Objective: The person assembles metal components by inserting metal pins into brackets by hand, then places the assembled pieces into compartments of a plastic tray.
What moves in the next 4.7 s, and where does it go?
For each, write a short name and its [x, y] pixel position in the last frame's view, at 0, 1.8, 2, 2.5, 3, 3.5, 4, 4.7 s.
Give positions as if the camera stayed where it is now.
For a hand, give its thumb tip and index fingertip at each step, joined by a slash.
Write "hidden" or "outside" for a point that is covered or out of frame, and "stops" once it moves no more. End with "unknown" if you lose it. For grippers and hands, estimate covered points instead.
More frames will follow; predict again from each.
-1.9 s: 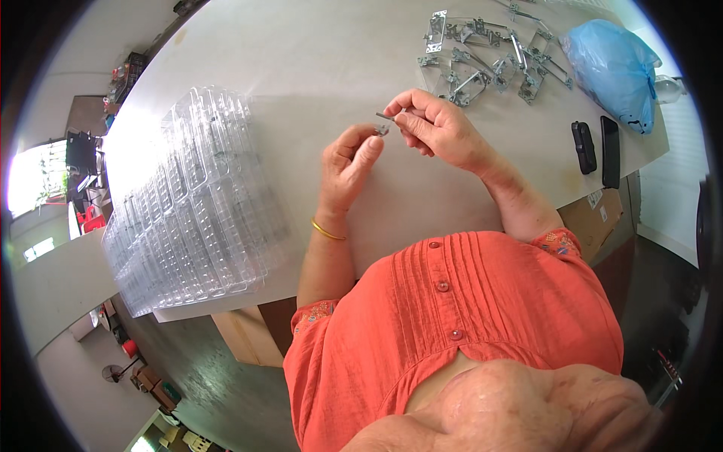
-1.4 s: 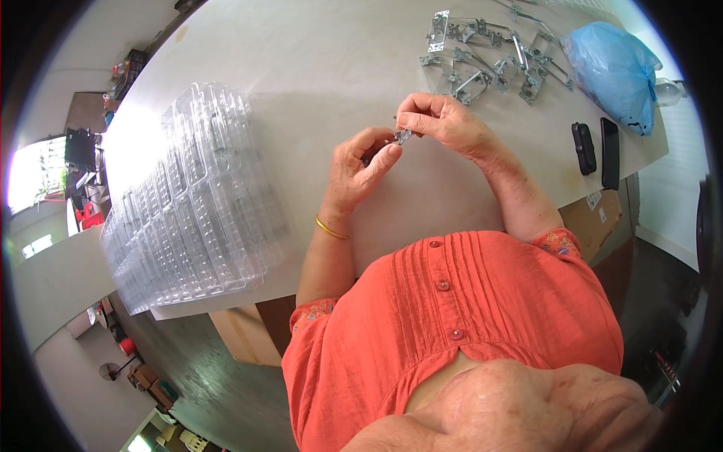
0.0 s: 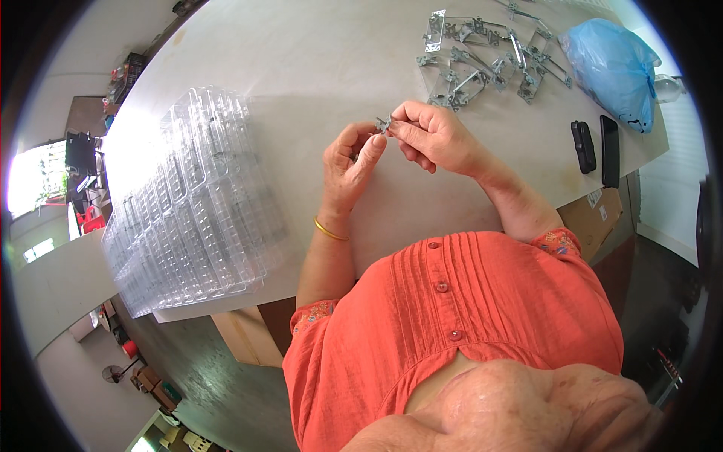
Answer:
metal bracket with two rods: [381, 128] [391, 110] [375, 100] [199, 198] [149, 262] [151, 253] stops
thin dark metal pin: [383, 122] hidden hidden [389, 101] [385, 106] stops
left hand: [381, 135]/[382, 128] [373, 123]/[371, 122] [362, 115]/[361, 116] [201, 235]/[196, 237] [148, 274]/[150, 277] [159, 259]/[160, 261] [161, 259]/[165, 261] [162, 282]/[155, 270]
right hand: [394, 121]/[394, 132] [417, 87]/[413, 88] [428, 73]/[419, 73] [395, 103]/[395, 109] [390, 111]/[392, 115] stops

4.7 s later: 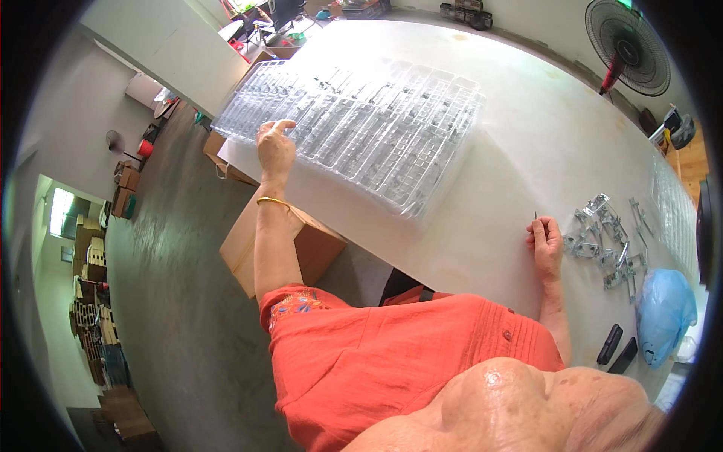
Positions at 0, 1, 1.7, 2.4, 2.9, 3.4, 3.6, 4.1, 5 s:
thin dark metal pin: [535, 216] [534, 222] [527, 222] [522, 212] [522, 213] [521, 215] [522, 216] [519, 212] hidden
right hand: [536, 220]/[534, 224] [533, 225]/[532, 228] [527, 228]/[526, 231] [522, 219]/[522, 220] [524, 219]/[523, 222] [523, 221]/[521, 224] [525, 222]/[526, 223] [520, 220]/[521, 220] [599, 209]/[600, 212]

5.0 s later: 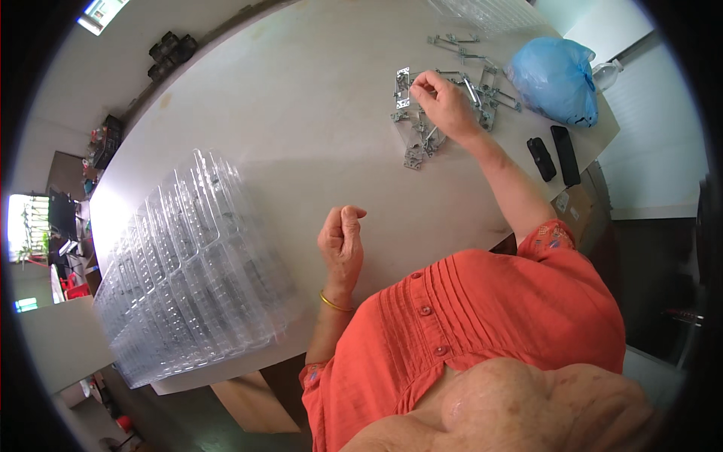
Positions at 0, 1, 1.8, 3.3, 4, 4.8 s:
thin dark metal pin: hidden [381, 98] [369, 175] [361, 172] [361, 176] [365, 183]
metal bracket with two rods: [403, 88] [379, 106] [339, 203] [360, 204] [356, 201] [363, 206]
left hand: [350, 207]/[361, 217] [349, 199]/[358, 203] [330, 193]/[344, 192] [344, 196]/[363, 198] [353, 197]/[364, 195] [373, 207]/[368, 203]
right hand: [413, 89]/[417, 89] [385, 102]/[385, 103] [380, 177]/[376, 173] [369, 176]/[369, 173] [371, 175]/[371, 171] [371, 181]/[369, 183]

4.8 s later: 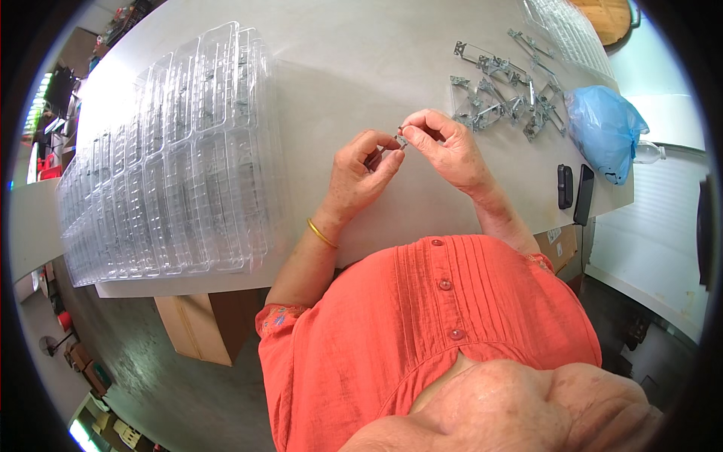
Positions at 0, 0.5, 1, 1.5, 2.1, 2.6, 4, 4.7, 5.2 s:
thin dark metal pin: [401, 128] [416, 113] [402, 122] [404, 125] [401, 128] [408, 133] [405, 138] [413, 123] [413, 123]
metal bracket with two rods: [389, 150] [381, 148] [376, 148] [381, 146] [392, 146] [404, 157] [390, 142] [387, 150] [381, 134]
left hand: [399, 155]/[395, 149] [377, 137]/[387, 138] [368, 134]/[378, 130] [376, 139]/[381, 134] [388, 150]/[389, 144] [404, 161]/[399, 156] [383, 142]/[385, 141] [354, 128]/[390, 125] [379, 147]/[383, 112]
right hand: [409, 129]/[405, 130] [421, 120]/[418, 122] [414, 130]/[411, 127] [414, 133]/[414, 129] [417, 126]/[401, 132] [416, 128]/[414, 142] [416, 144]/[413, 148] [421, 133]/[415, 135] [422, 127]/[413, 132]

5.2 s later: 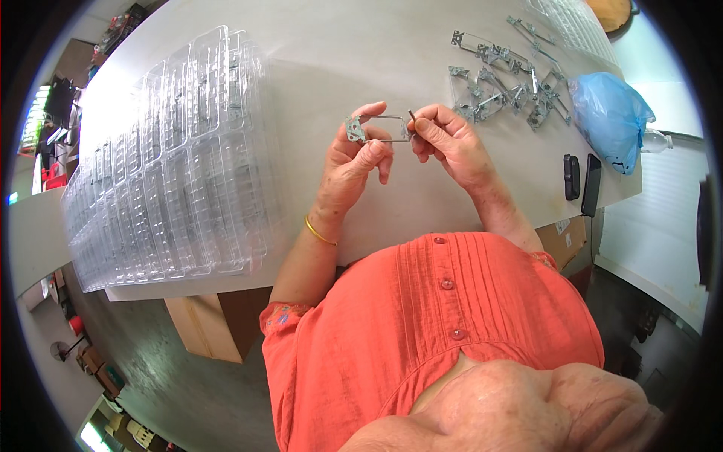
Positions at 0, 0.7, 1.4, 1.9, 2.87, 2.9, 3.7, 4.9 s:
thin dark metal pin: [412, 116] [409, 224] [395, 273] [425, 182] [398, 126] stops
metal bracket with two rods: [380, 129] [379, 130] [386, 133] [383, 144] [378, 138] [378, 138] [398, 150] [373, 135]
left hand: [377, 142]/[380, 107] [368, 129]/[385, 106] [372, 128]/[394, 107] [370, 136]/[398, 117] [379, 139]/[399, 122] [380, 140]/[399, 122] [405, 164]/[406, 143] [372, 142]/[385, 124]
right hand: [422, 120]/[412, 125] [420, 225]/[417, 232] [402, 270]/[404, 273] [439, 184]/[435, 191] [414, 132]/[410, 134] [414, 133]/[411, 135] [408, 130]/[407, 131] [410, 129]/[408, 132]

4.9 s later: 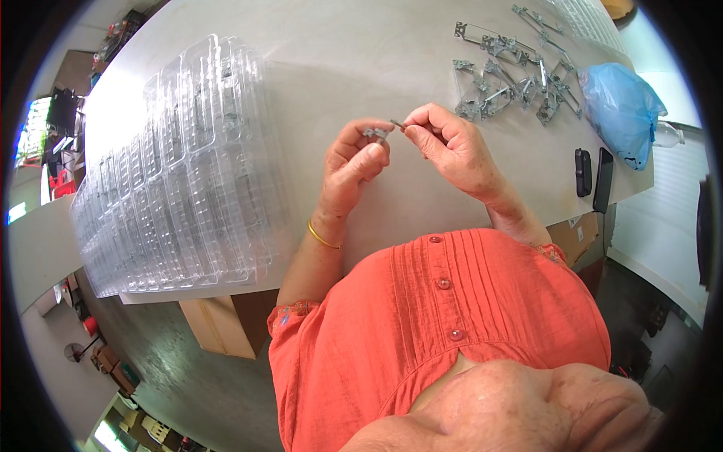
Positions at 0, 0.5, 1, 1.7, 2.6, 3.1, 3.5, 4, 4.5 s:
thin dark metal pin: [398, 124] [400, 125] [417, 104] [395, 132] [431, 104] [406, 123] [382, 121] [387, 137] [394, 115]
metal bracket with two rods: [375, 137] [398, 143] [410, 160] [385, 136] [397, 125] [396, 128] [374, 109] [369, 124] [366, 119]
left hand: [374, 144]/[387, 125] [399, 156]/[392, 139] [411, 174]/[408, 158] [380, 143]/[384, 134] [398, 137]/[393, 124] [403, 138]/[395, 116] [364, 124]/[359, 114] [359, 129]/[361, 121] [369, 128]/[362, 123]
right hand: [413, 129]/[411, 132] [414, 121]/[405, 135] [417, 119]/[419, 125] [411, 140]/[405, 141] [433, 116]/[428, 121] [427, 120]/[420, 120] [405, 127]/[401, 121] [399, 142]/[394, 142] [403, 121]/[400, 121]

